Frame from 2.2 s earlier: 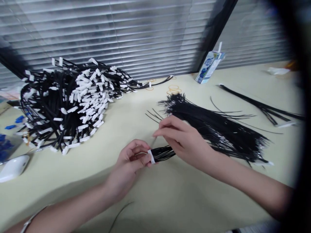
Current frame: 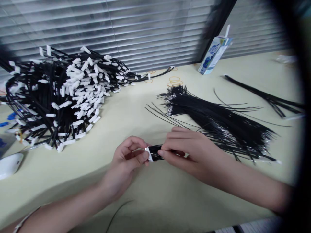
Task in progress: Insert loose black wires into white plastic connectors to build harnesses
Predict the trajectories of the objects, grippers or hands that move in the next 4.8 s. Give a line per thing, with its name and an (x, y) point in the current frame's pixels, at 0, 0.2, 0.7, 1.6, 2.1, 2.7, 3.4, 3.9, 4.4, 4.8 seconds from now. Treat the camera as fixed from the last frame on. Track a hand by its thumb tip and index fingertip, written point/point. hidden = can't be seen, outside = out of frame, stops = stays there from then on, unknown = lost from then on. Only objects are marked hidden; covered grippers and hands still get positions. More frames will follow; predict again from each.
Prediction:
black wire harness with white connectors: (156, 153) (156, 153) (170, 156) (176, 148) (164, 147) (158, 150) (153, 151) (154, 151) (153, 150) (152, 148)
thin black wire: (163, 119) (163, 119) (163, 119) (162, 119) (165, 139) (158, 144) (155, 147) (155, 148) (155, 149) (151, 147)
left hand: (150, 153)/(146, 149) (151, 155)/(146, 151) (156, 158)/(151, 154) (152, 153)/(147, 149) (148, 150)/(144, 146) (149, 151)/(145, 145) (149, 151)/(145, 144) (149, 150)/(144, 144) (150, 150)/(144, 143) (150, 150)/(141, 141)
right hand: (161, 151)/(173, 162) (161, 152)/(170, 163) (165, 131)/(168, 140) (168, 121)/(164, 122) (174, 136)/(173, 141) (165, 144)/(162, 147) (162, 147)/(164, 156) (162, 148)/(166, 159) (160, 148)/(163, 159) (158, 147)/(158, 154)

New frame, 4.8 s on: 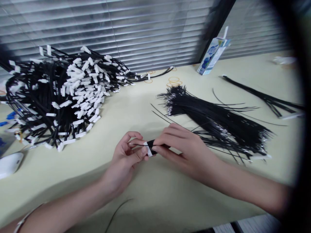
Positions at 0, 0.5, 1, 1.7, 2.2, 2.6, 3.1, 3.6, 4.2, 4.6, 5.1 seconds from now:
black wire harness with white connectors: (152, 147) (158, 145) (158, 145) (158, 145) (158, 145) (158, 145) (153, 149) (171, 149) (174, 148) (171, 144) (158, 146)
thin black wire: (151, 146) (162, 143) (164, 142) (163, 140) (163, 140) (163, 140) (155, 151) hidden hidden hidden hidden
thin black wire: (164, 119) (164, 119) (164, 119) (164, 119) (164, 119) (164, 119) (164, 119) (164, 119) (156, 115) (157, 124) (163, 142)
left hand: (150, 148)/(142, 140) (146, 146)/(141, 139) (147, 146)/(142, 139) (146, 146)/(141, 140) (146, 147)/(141, 141) (146, 146)/(141, 140) (149, 148)/(143, 143) (153, 153)/(147, 148) (154, 153)/(149, 148) (151, 149)/(147, 144) (147, 148)/(142, 142)
right hand: (158, 145)/(158, 152) (167, 145)/(164, 150) (169, 140)/(169, 145) (167, 139)/(168, 143) (167, 137)/(169, 143) (168, 139)/(169, 145) (162, 149)/(161, 155) (164, 123)/(165, 130) (161, 113)/(161, 117) (167, 122)/(163, 123) (169, 141)/(169, 146)

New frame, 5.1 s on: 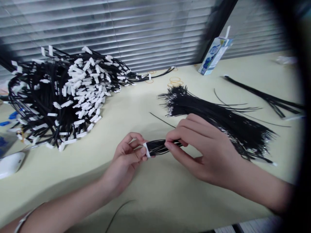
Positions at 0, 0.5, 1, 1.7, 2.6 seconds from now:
black wire harness with white connectors: (159, 147) (155, 148) (155, 149) (175, 151) (162, 147)
thin black wire: (164, 143) (157, 149) (157, 151) hidden hidden
thin black wire: (166, 123) (166, 123) (166, 123) (163, 121) (160, 145)
left hand: (148, 148)/(143, 142) (149, 148)/(144, 142) (149, 149)/(144, 143) (156, 155)/(151, 151) (150, 149)/(145, 144)
right hand: (170, 142)/(170, 147) (163, 148)/(164, 151) (162, 149)/(166, 156) (167, 122)/(171, 125) (171, 138)/(168, 141)

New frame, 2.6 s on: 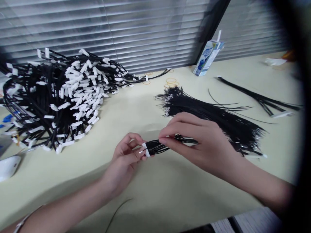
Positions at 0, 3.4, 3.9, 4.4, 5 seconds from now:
black wire harness with white connectors: (160, 146) (249, 92) stops
black wire harness with white connectors: hidden hidden (108, 57) outside (178, 153)
left hand: (148, 148)/(143, 143) (63, 47)/(66, 46) (90, 14)/(87, 12) unknown

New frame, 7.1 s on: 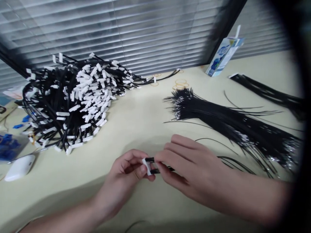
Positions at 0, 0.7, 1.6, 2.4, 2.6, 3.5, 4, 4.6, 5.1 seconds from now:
black wire harness with white connectors: (219, 161) (224, 160) (227, 164) (215, 181) (215, 179) (159, 156) (220, 153) (219, 152) (213, 149)
thin black wire: (204, 138) (205, 135) (200, 135) (186, 148) (185, 147) (183, 130) (183, 127) (179, 127) (167, 127)
thin black wire: (190, 122) (190, 122) (190, 122) (173, 121) (171, 121) (148, 178) (156, 158) (156, 159) (154, 160)
left hand: (149, 166)/(150, 162) (149, 166)/(150, 164) (151, 168)/(152, 165) (154, 173)/(155, 170) (153, 172)/(154, 167) (150, 167)/(150, 161) (148, 165)/(148, 162) (148, 165)/(148, 163) (150, 168)/(149, 167)

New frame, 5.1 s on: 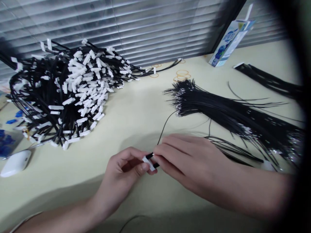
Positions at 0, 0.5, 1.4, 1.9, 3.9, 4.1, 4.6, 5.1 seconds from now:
black wire harness with white connectors: (216, 142) (163, 151) (153, 157) (153, 159) (212, 158) (212, 155) (210, 151) (223, 143)
thin black wire: (168, 120) (168, 125) (168, 128) (170, 127) (193, 132) (196, 139) (191, 133) (191, 123)
thin black wire: (153, 155) (162, 145) (203, 126) (203, 127) (211, 138) (211, 137) (212, 138) (213, 126)
thin black wire: hidden hidden hidden hidden hidden hidden (215, 57) (156, 156)
left hand: (149, 163)/(148, 161) (146, 159)/(147, 156) (146, 159)/(146, 155) (146, 161)/(146, 158) (146, 160)/(146, 160) (147, 159)/(146, 161) (148, 159)/(147, 159) (144, 158)/(144, 158)
right hand: (161, 158)/(161, 164) (178, 145)/(158, 145) (169, 164)/(167, 171) (169, 161)/(166, 171) unknown

